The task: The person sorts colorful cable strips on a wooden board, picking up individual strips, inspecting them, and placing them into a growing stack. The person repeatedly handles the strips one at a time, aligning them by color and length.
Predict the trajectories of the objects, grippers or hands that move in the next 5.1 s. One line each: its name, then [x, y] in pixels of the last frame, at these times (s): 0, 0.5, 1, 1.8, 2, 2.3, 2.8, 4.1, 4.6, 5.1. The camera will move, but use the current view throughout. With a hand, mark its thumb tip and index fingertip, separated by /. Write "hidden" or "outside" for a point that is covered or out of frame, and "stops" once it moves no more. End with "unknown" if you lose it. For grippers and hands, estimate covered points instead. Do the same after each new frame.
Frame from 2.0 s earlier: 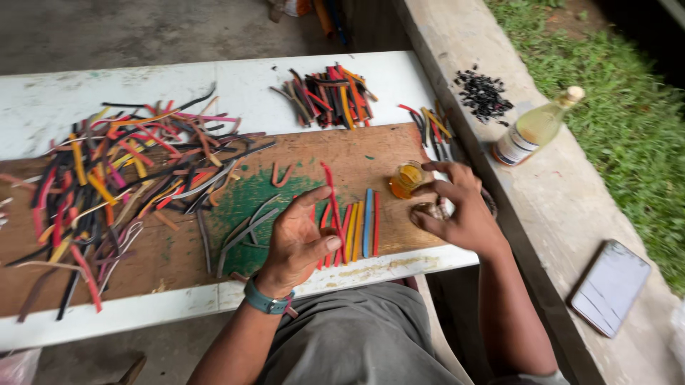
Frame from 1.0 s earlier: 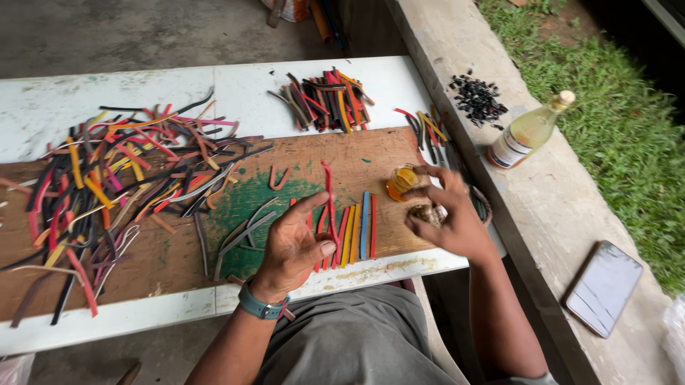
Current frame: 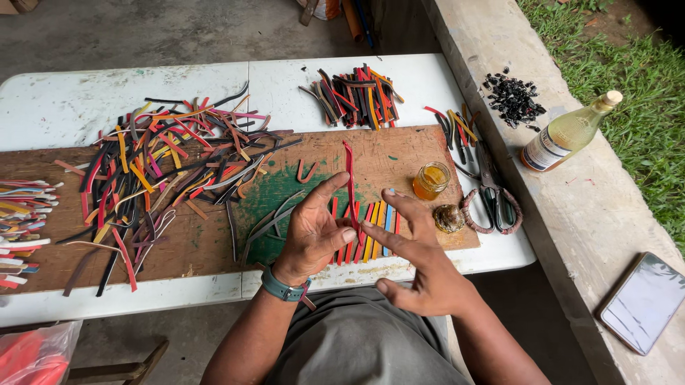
red cable strip: [350, 188] [348, 191] [300, 216] [303, 218] [311, 202] stops
black cable strip: [278, 147] [278, 147] [278, 147] [278, 147] hidden hidden hidden [243, 101] [333, 185] [368, 223]
left hand: [351, 231]/[346, 176] [351, 229]/[345, 173] [304, 243]/[306, 196] [301, 228]/[303, 195] [298, 221]/[299, 193] [349, 223]/[339, 212] [416, 212]/[422, 193] [242, 104]/[238, 90] [327, 193]/[328, 165] [358, 229]/[368, 189]
right hand: [380, 286]/[365, 232] [375, 278]/[369, 244] [424, 254]/[428, 224] [416, 253]/[419, 228] [412, 252]/[416, 226] [422, 242]/[441, 185] [425, 205]/[448, 154] [428, 211]/[431, 185] [436, 203]/[438, 168] [433, 249]/[417, 192]

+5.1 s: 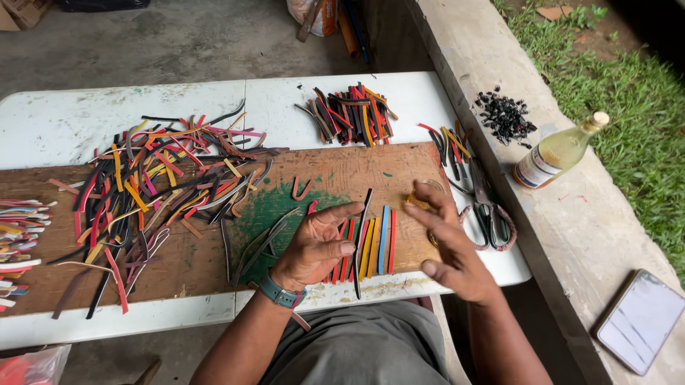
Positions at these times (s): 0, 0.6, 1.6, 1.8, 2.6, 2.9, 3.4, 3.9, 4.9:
black cable strip: [360, 242] [358, 248] [355, 249] [350, 245] [342, 221] [341, 216] [341, 220] [388, 173] [396, 173]
left hand: [349, 249]/[359, 208] [350, 253]/[360, 211] [346, 254]/[358, 213] [343, 250]/[353, 207] [343, 246]/[339, 200] [343, 246]/[338, 190] [337, 257]/[339, 188] [385, 198]/[393, 154] [242, 148]/[246, 150]
right hand: [424, 270]/[407, 212] [383, 275]/[369, 228] [374, 280]/[368, 237] [368, 298]/[353, 254] [362, 284]/[375, 221] [360, 289]/[352, 237] [366, 309]/[351, 259] [426, 292]/[419, 255] [452, 245]/[457, 220]

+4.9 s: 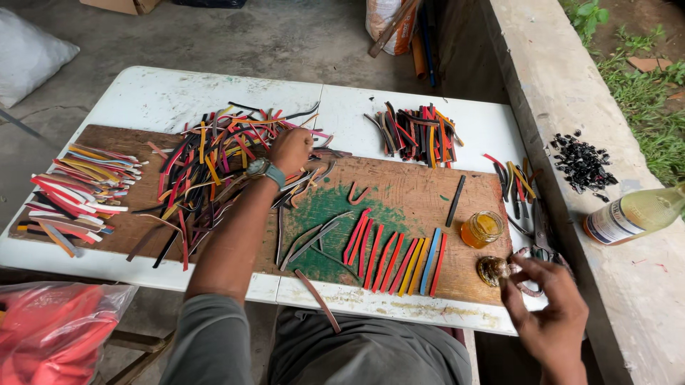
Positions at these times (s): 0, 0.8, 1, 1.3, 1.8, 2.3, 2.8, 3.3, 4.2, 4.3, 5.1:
black cable strip: hidden [330, 110] [326, 107] [362, 164] [406, 253] [401, 258] [402, 254] [403, 252] [412, 238] [412, 240] [434, 207]
left hand: [309, 143]/[312, 145] [325, 112]/[328, 108] [321, 106]/[327, 101] [362, 152]/[363, 142] [401, 247]/[412, 213] [397, 252]/[410, 217] [397, 247]/[405, 219] [395, 254]/[408, 219] [398, 268]/[419, 200] [396, 271]/[418, 203] [424, 238]/[438, 184]
right hand: [506, 282]/[518, 258] [485, 237]/[487, 224] [488, 238]/[492, 225] [475, 247]/[478, 210] [432, 281]/[435, 225] [425, 286]/[421, 241] [418, 303]/[414, 262] [413, 304]/[409, 256] [416, 329]/[403, 284] [424, 327]/[411, 280] [525, 286]/[528, 244]

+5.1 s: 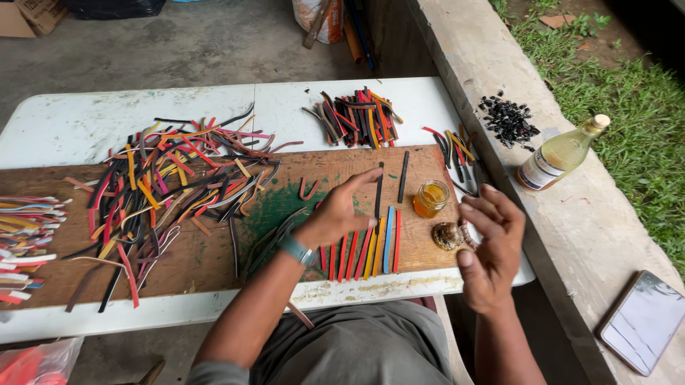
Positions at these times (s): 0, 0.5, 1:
black cable strip: [379, 192] [398, 187] [397, 180]
left hand: [375, 224]/[379, 170] [394, 194]/[405, 160] [399, 195]/[391, 148]
right hand: [463, 250]/[462, 210] [535, 250]/[539, 216] [521, 246]/[526, 215]

